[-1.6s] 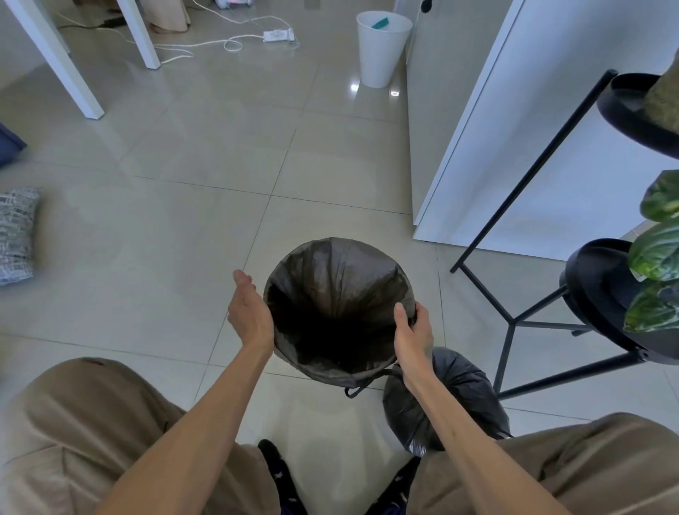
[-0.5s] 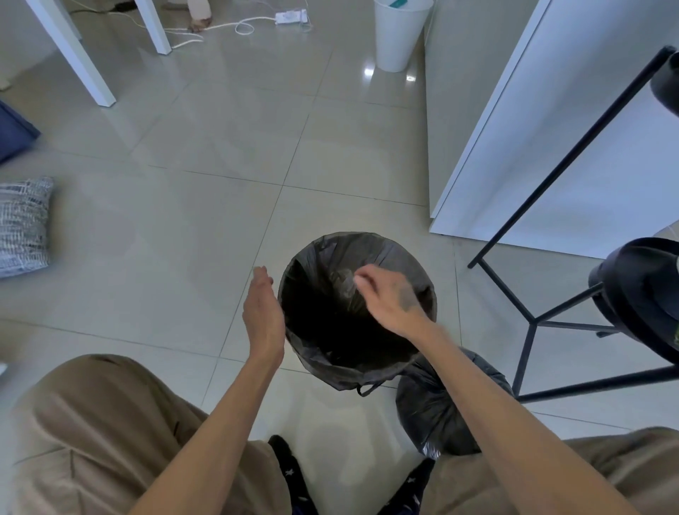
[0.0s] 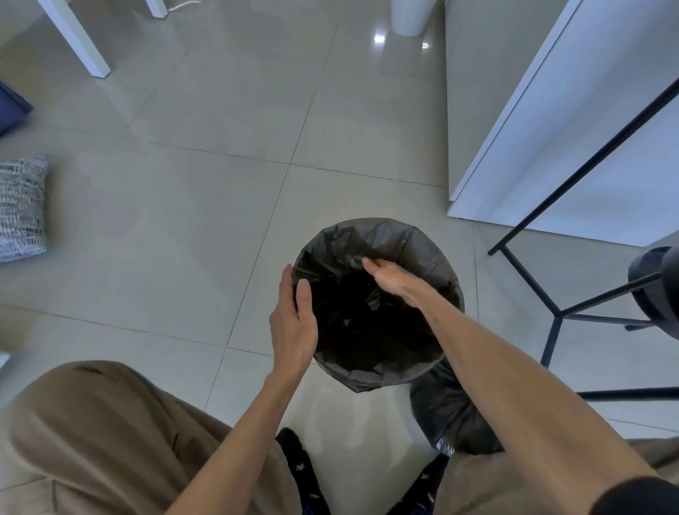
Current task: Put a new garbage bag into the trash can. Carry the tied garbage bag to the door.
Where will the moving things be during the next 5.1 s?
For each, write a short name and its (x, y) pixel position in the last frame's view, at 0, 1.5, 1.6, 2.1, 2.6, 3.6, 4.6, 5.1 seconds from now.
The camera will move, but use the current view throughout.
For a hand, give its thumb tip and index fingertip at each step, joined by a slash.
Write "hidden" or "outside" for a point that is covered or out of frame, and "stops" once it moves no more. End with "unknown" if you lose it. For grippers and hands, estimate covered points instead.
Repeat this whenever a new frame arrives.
white trash can: (377, 304) (373, 301) (373, 301) (374, 306) (372, 306) (449, 239) (442, 226) (442, 226)
black bin liner: (373, 302) (373, 301) (372, 301) (373, 296) (372, 295) (454, 232) (460, 214) (460, 214)
left hand: (302, 281)/(289, 264) (347, 316)/(341, 301) (347, 317)/(340, 304) (345, 291)/(348, 276) (335, 321)/(301, 300) (413, 244)/(404, 227) (432, 214)/(384, 205) (485, 383)/(476, 397)
right hand: (363, 257)/(371, 261) (375, 280)/(376, 262) (373, 281)/(376, 261) (435, 271)/(441, 258) (421, 323)/(459, 308) (513, 273)/(549, 255) (529, 286)/(552, 290) (579, 463)/(585, 464)

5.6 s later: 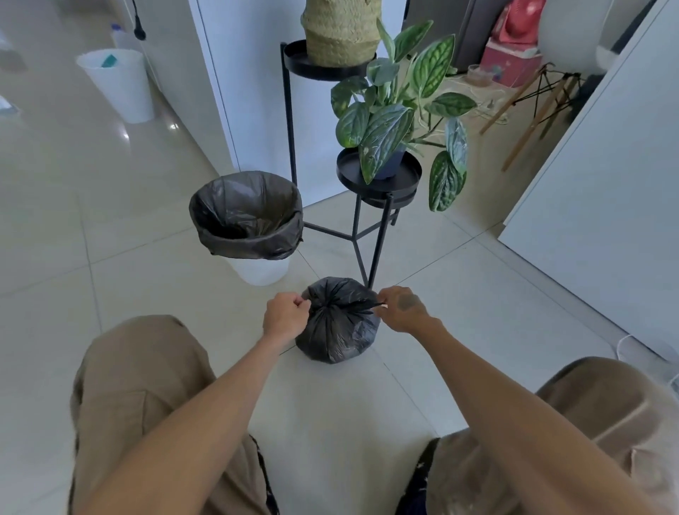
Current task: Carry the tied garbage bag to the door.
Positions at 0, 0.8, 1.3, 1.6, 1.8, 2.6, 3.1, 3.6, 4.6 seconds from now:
tied black garbage bag: (337, 319) (349, 325) (491, 246) outside outside hidden hidden hidden hidden
left hand: (304, 304)/(306, 316) (322, 301)/(317, 305) (544, 59)/(532, 66) outside unknown
right hand: (377, 306)/(379, 300) (399, 287)/(411, 294) outside unknown

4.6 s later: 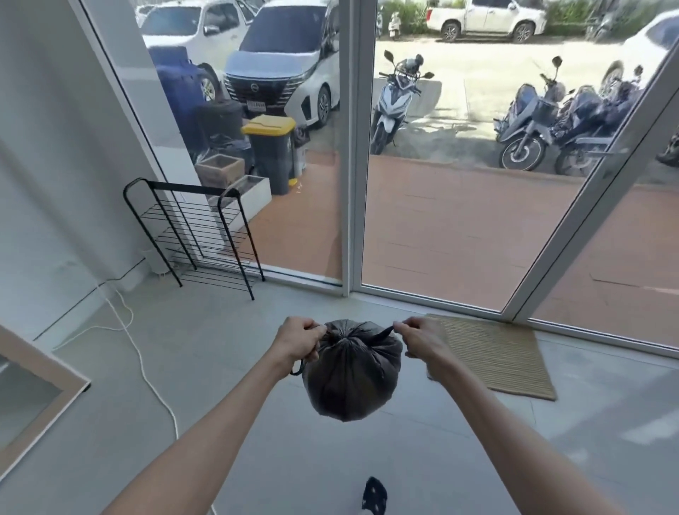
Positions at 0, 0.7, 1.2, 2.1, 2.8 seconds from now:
tied black garbage bag: (351, 368) (333, 275) (323, 259) (332, 280) (334, 286)
left hand: (322, 329)/(321, 340) (312, 265)/(313, 269) (303, 261)/(302, 262) (318, 281)/(322, 280) (321, 287)/(320, 284)
right hand: (395, 323)/(395, 334) (360, 258)/(359, 263) (346, 261)/(345, 261) (350, 281)/(347, 281) (352, 286)/(352, 286)

